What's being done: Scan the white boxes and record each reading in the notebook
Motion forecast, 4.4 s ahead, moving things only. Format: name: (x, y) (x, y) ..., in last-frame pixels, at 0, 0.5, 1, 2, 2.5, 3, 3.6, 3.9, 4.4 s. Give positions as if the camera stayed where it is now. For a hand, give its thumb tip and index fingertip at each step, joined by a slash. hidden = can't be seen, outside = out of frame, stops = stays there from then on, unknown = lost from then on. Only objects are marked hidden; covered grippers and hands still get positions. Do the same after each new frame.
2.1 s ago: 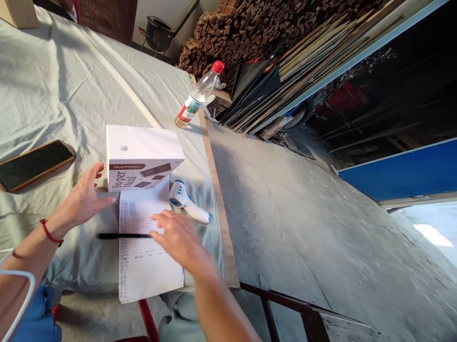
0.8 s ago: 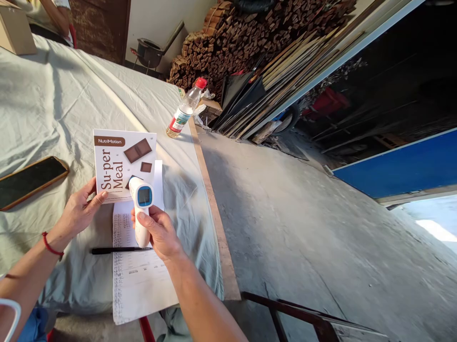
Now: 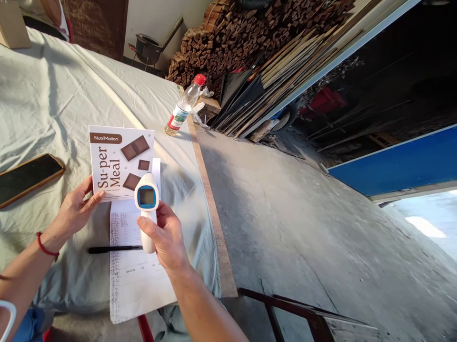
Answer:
white Super Meal box: (121, 162) (129, 166) (131, 171) stops
white and blue infrared thermometer: (147, 208) (172, 207) (177, 213) stops
black pen: (117, 249) (117, 249) (121, 249) (148, 244) (150, 244) (151, 244) (151, 246) (153, 245) (126, 253)
left hand: (109, 190)/(112, 177) (107, 197)/(98, 166) (102, 205)/(93, 203) (114, 231)/(116, 230) (115, 231)/(116, 231) (115, 231)/(116, 230) (115, 231)/(116, 230) (115, 231)/(116, 229) (101, 224)/(99, 222)
right hand: (137, 218)/(143, 206) (176, 218)/(175, 203) (141, 251)/(141, 258) (132, 233)/(135, 240) (133, 233)/(136, 240) (133, 233)/(137, 239) (135, 233)/(138, 240) (137, 232)/(139, 240) (147, 247)/(140, 253)

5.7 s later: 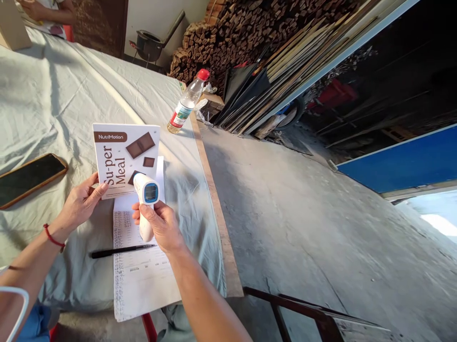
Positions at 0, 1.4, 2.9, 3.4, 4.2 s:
white Super Meal box: (126, 161) (135, 167) (141, 171) stops
white and blue infrared thermometer: (146, 202) (169, 214) (177, 217) stops
black pen: (123, 250) (123, 250) (153, 242) (155, 243) (158, 242)
left hand: (111, 184)/(113, 181) (115, 199)/(109, 184) (117, 232)/(121, 229) stops
right hand: (139, 203)/(136, 209) (175, 225)/(173, 211) (133, 234)/(131, 238) (135, 233)/(133, 237) (137, 233)/(136, 238)

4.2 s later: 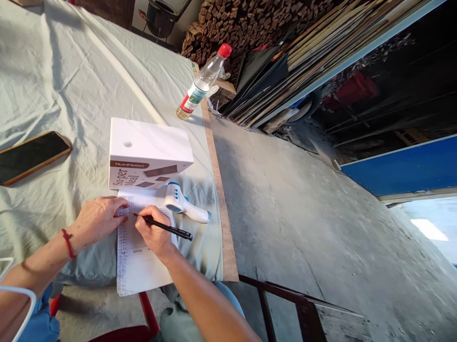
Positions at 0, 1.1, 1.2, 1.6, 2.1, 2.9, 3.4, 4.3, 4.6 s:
white Super Meal box: (149, 154) (149, 154) (147, 152) (138, 142) (136, 142) (136, 141) (144, 143) (139, 147) (139, 147)
white and blue infrared thermometer: (183, 202) (183, 202) (183, 202) (187, 189) (155, 186) (166, 190) (173, 186) (187, 200) (187, 200)
black pen: (163, 226) (129, 241) (129, 241) (129, 241) (129, 241) (129, 241) (129, 241) (132, 238) (132, 232)
right hand: (141, 217)/(140, 221) (157, 228)/(155, 231) (168, 219)/(166, 210) (183, 204)/(183, 197) (147, 190)/(147, 197) (153, 197)/(170, 172) (171, 201)/(175, 181) (154, 240)/(153, 248) (148, 233)/(144, 232)

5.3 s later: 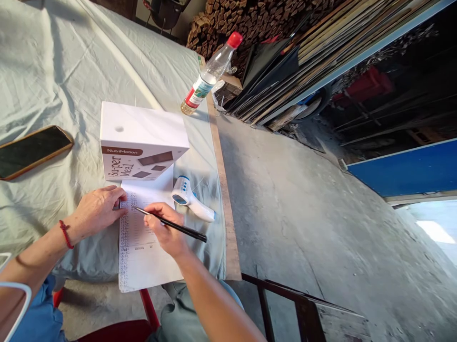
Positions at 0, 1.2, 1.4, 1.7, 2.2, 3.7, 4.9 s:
white Super Meal box: (141, 143) (141, 143) (141, 143) (141, 143) (141, 143) (130, 132) (131, 134)
white and blue infrared thermometer: (190, 199) (190, 199) (190, 199) (190, 199) (190, 199) (159, 182) (159, 187)
black pen: (170, 223) (162, 227) (163, 226) (164, 227) (165, 226) (139, 217) (139, 217)
left hand: (123, 209)/(121, 205) (124, 209)/(121, 204) (125, 209)/(121, 204) (124, 209)/(120, 205) (123, 209)/(121, 205) (114, 155)/(115, 155) (114, 159)/(114, 156)
right hand: (147, 216)/(146, 215) (141, 216)/(143, 222) (142, 216)/(143, 221) (144, 215)/(144, 221) (144, 215)/(145, 220) (155, 190)/(151, 194) (146, 196)/(150, 194)

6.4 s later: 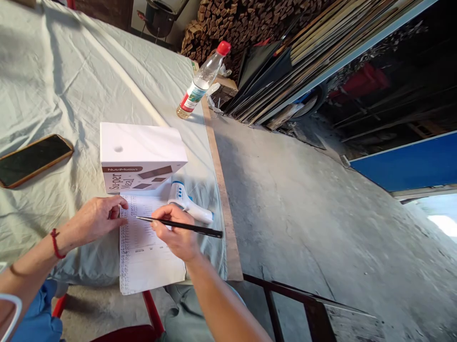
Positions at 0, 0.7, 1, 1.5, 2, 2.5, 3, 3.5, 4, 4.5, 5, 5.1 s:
black pen: (180, 225) (160, 231) (160, 232) (161, 232) (161, 233) (162, 233) (166, 232) (168, 232) (165, 230) (147, 228) (144, 231) (144, 231)
left hand: (125, 218)/(124, 213) (123, 218)/(126, 211) (123, 218)/(126, 211) (123, 218)/(125, 211) (123, 218)/(126, 211) (123, 218)/(125, 210) (123, 219)/(125, 211) (123, 218)/(125, 211) (123, 218)/(125, 211) (109, 216)/(102, 216) (113, 191)/(113, 169) (116, 186)/(113, 165)
right hand: (155, 220)/(155, 221) (140, 223)/(141, 227) (140, 223)/(141, 228) (141, 222)/(142, 227) (141, 223)/(143, 229) (144, 222)/(145, 227) (145, 222)/(146, 227) (145, 221)/(146, 226) (145, 221)/(146, 226) (172, 226)/(164, 231) (185, 210)/(183, 194) (186, 209)/(182, 196)

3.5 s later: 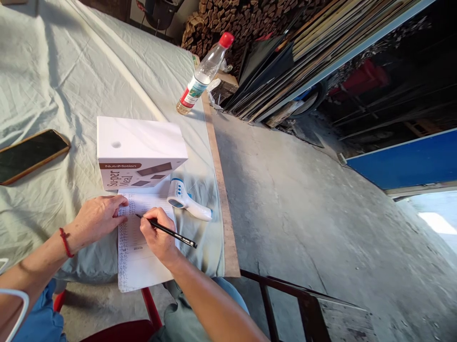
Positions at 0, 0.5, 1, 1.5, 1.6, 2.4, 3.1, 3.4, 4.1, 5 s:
white Super Meal box: (139, 153) (139, 153) (139, 153) (138, 152) (137, 149) (124, 136) (126, 138) (126, 138) (136, 143) (143, 154)
white and blue infrared thermometer: (185, 199) (185, 199) (185, 199) (181, 196) (180, 195) (152, 176) (152, 180) (153, 184) (178, 198) (187, 201)
black pen: (166, 230) (164, 228) (146, 226) (143, 229) (143, 229) (143, 229) (143, 229) (143, 229) (143, 229) (178, 226)
left hand: (121, 216)/(123, 209) (121, 215)/(124, 208) (106, 213)/(99, 214) (111, 188)/(111, 166) (113, 183)/(111, 161) (109, 162)/(116, 159) (109, 164)/(115, 157) (110, 164)/(116, 156) (114, 174)/(106, 141) (120, 216)/(117, 216)
right hand: (144, 218)/(145, 223) (143, 219)/(144, 223) (171, 224)/(163, 228) (184, 207)/(182, 191) (185, 206)/(181, 193) (143, 184)/(139, 178) (140, 187)/(141, 173) (143, 188)/(140, 180) (184, 209)/(173, 190) (153, 224)/(152, 223)

